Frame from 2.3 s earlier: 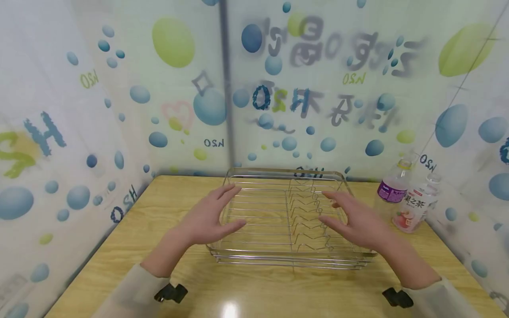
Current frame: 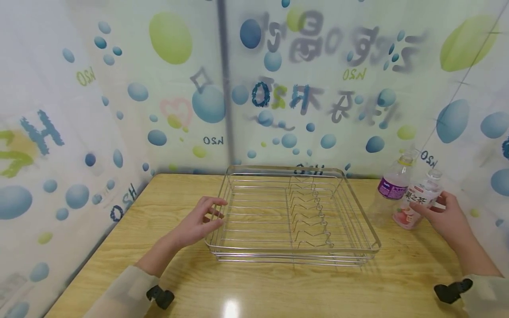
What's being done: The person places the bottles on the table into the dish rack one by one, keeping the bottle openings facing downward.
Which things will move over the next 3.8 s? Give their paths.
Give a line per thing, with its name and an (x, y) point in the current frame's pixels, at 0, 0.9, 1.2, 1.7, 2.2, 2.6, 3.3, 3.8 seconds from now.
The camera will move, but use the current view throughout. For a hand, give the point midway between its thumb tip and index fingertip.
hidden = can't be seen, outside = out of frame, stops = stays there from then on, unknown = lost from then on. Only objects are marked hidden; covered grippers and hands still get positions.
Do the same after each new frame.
pink and white peach tea bottle: (416, 202) (435, 192) (440, 186) (409, 176) (360, 175) (335, 178) (307, 188) (293, 200)
left hand: (220, 212) (220, 212) (220, 212) (220, 212) (220, 210) (219, 209) (224, 190) (256, 191)
right hand: (422, 195) (439, 185) (440, 178) (409, 171) (359, 170) (333, 174) (304, 188) (290, 203)

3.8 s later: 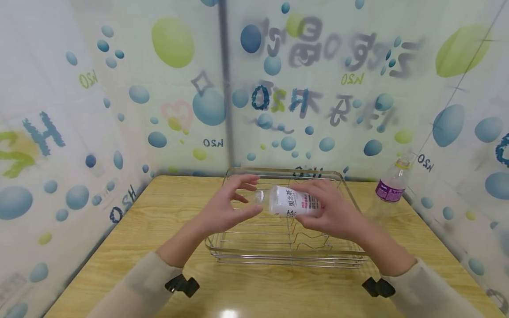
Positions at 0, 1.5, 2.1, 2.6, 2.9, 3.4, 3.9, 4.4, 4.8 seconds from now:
pink and white peach tea bottle: (293, 201) (283, 200) (285, 195) (278, 187) (277, 187) (278, 189) (281, 188) (278, 183) (269, 163)
left hand: (256, 193) (258, 211) (270, 205) (268, 197) (269, 197) (267, 199) (225, 200) (216, 214) (218, 215)
right hand: (290, 204) (303, 195) (292, 184) (287, 180) (280, 184) (278, 186) (281, 185) (279, 178) (270, 158)

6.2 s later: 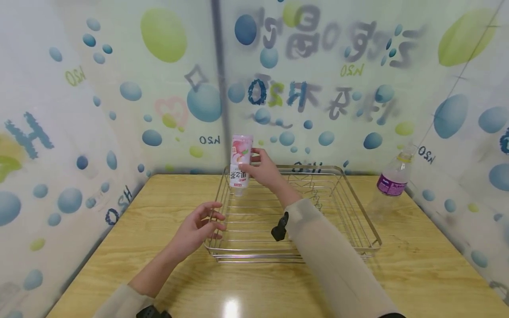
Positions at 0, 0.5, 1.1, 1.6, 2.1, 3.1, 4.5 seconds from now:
pink and white peach tea bottle: (240, 164) (236, 175) stops
right hand: (241, 157) (235, 168) (234, 171) (234, 173) (234, 174) (240, 167) (382, 151)

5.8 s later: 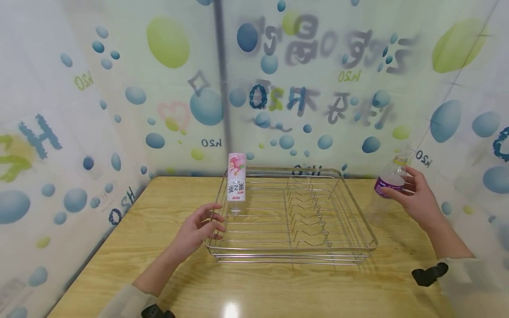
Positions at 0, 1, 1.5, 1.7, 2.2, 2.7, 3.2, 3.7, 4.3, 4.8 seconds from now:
clear bottle with purple label: (387, 190) (377, 172) (344, 175) (329, 181) (308, 193) (305, 201) (288, 201) (284, 200) (290, 196) (289, 191)
left hand: (217, 214) (209, 210) (216, 185) (234, 184) (273, 191) (282, 199) (257, 203) (251, 203) (261, 202) (273, 200)
right hand: (390, 177) (375, 162) (335, 169) (319, 179) (297, 192) (291, 200) (310, 198) (315, 196) (317, 182) (306, 174)

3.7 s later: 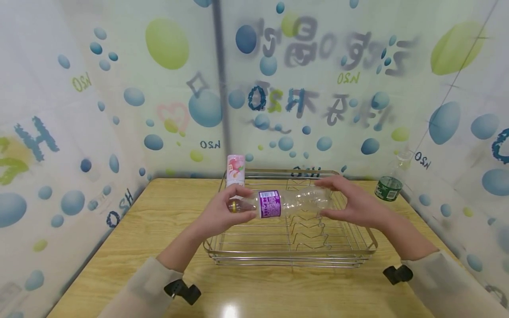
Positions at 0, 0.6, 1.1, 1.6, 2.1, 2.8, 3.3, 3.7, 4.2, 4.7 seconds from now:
clear bottle with purple label: (283, 202) (289, 198) (289, 192) (284, 188) (283, 186) (283, 187) (287, 185) (287, 183) (282, 175) (275, 160)
left hand: (250, 206) (260, 204) (273, 203) (273, 198) (276, 195) (271, 197) (226, 200) (211, 209) (217, 218) (217, 218)
right hand: (314, 198) (316, 184) (306, 176) (301, 159) (284, 178) (279, 184) (284, 182) (283, 180) (279, 170) (270, 153)

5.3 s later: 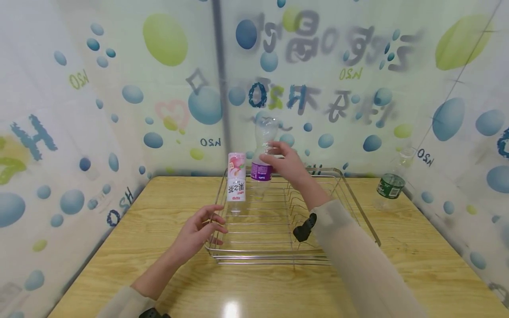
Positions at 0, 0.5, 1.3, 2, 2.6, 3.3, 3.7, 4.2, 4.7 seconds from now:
clear bottle with purple label: (263, 157) (259, 162) (257, 172) (257, 176) (255, 180) stops
right hand: (260, 149) (257, 154) (253, 164) (254, 169) (254, 174) (255, 174) (258, 168) (262, 146) (319, 150)

